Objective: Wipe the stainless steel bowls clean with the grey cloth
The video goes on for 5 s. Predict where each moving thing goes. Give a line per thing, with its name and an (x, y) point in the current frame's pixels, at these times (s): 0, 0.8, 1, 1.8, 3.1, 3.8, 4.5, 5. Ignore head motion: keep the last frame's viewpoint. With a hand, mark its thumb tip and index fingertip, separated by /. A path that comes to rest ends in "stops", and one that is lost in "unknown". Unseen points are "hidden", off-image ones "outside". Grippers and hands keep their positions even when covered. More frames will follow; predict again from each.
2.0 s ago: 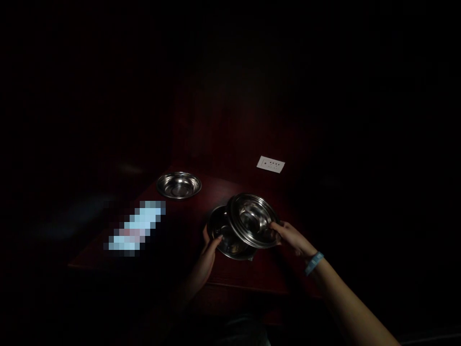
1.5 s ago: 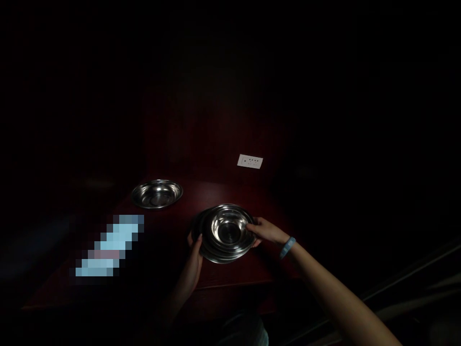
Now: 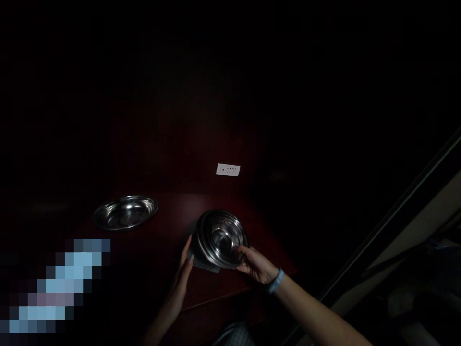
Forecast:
small stainless steel bowl: (223, 237) (238, 211) (241, 207) stops
large stainless steel bowl: (126, 212) (126, 212) (126, 212) (132, 210) (175, 254) (184, 259) (190, 259) (182, 266)
grey cloth: (206, 263) (206, 263) (206, 263) (206, 263) (206, 263) (226, 260) (230, 254) (229, 245)
left hand: (191, 244)/(190, 234) (187, 258)/(193, 242) (161, 227)/(164, 219) (149, 214)/(143, 222) (164, 285)/(179, 271) (174, 300)/(182, 273) (168, 263)/(156, 240) (156, 253)/(155, 243)

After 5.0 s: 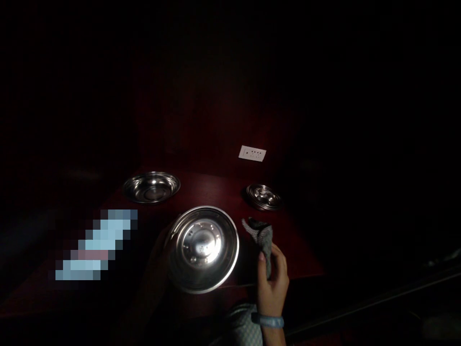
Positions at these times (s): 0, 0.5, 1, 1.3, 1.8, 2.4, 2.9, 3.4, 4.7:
grey cloth: (262, 240) (211, 232) (201, 243) (205, 260) (225, 234) (210, 263) (202, 265) (228, 260) (214, 262)
left hand: (177, 231)/(177, 221) (179, 233)/(185, 229) unknown
right hand: (267, 252)/(265, 246) (214, 253)/(207, 226) (194, 266)/(180, 239) (206, 280)/(193, 266) (226, 254)/(212, 228) (209, 287)/(195, 257) (190, 295)/(181, 263) (216, 279)/(211, 259) (195, 288)/(192, 259)

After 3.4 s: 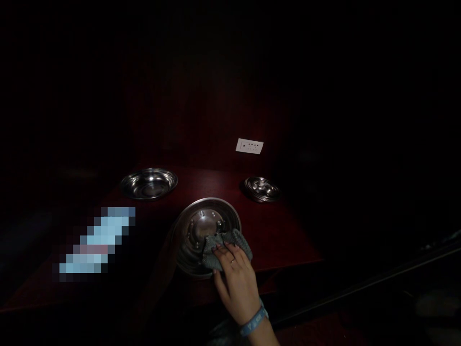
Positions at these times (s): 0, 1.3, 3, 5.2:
grey cloth: (225, 249) (209, 255) (226, 251) (220, 254)
right hand: (217, 268)/(211, 249) (197, 278)/(192, 251) (220, 270)/(212, 249) (209, 270)/(205, 253)

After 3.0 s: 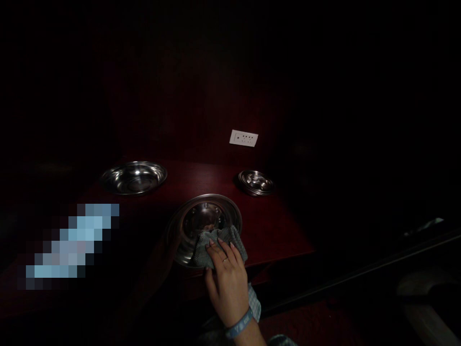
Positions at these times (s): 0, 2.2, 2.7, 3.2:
right hand: (212, 266)/(204, 246) (201, 267)/(197, 249) (200, 265)/(197, 250) (193, 267)/(196, 252)

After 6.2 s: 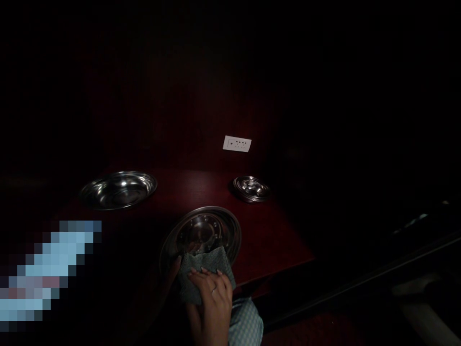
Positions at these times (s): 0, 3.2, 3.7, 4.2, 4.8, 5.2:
large stainless steel bowl: (201, 246) hidden (199, 246) (197, 243) (194, 237) (197, 237)
grey cloth: (206, 270) (206, 272) (205, 272) (202, 271) (194, 266) (200, 269)
right hand: (194, 294)/(185, 275) (194, 296)/(186, 278) (190, 297)/(185, 277) (182, 299)/(181, 268) (182, 296)/(175, 269) (183, 293)/(185, 272)

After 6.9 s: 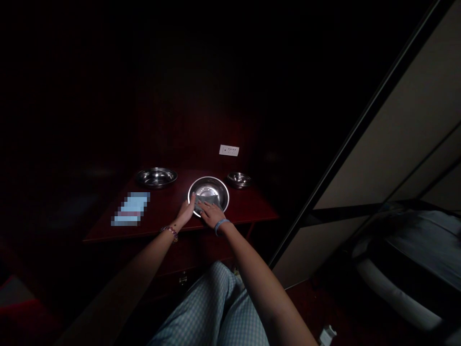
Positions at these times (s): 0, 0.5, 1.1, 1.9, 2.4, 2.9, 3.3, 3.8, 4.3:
grey cloth: (207, 204) (209, 197) (217, 194) (215, 209) (212, 211) (210, 210) (209, 211) (217, 208) (218, 210)
left hand: (196, 192)/(199, 202) (194, 192)/(200, 198) (194, 194)/(199, 200) (195, 194)/(198, 205) (195, 193)/(199, 201) (196, 194)/(199, 200) (195, 195)/(197, 202) (198, 195)/(200, 199) (204, 200)/(204, 193)
right hand: (200, 212)/(195, 203) (200, 205)/(196, 194) (216, 201)/(213, 193) (210, 213)/(212, 210) (201, 216)/(203, 209) (202, 217)/(201, 209) (204, 219)/(203, 211) (212, 218)/(210, 210) (211, 217)/(209, 210)

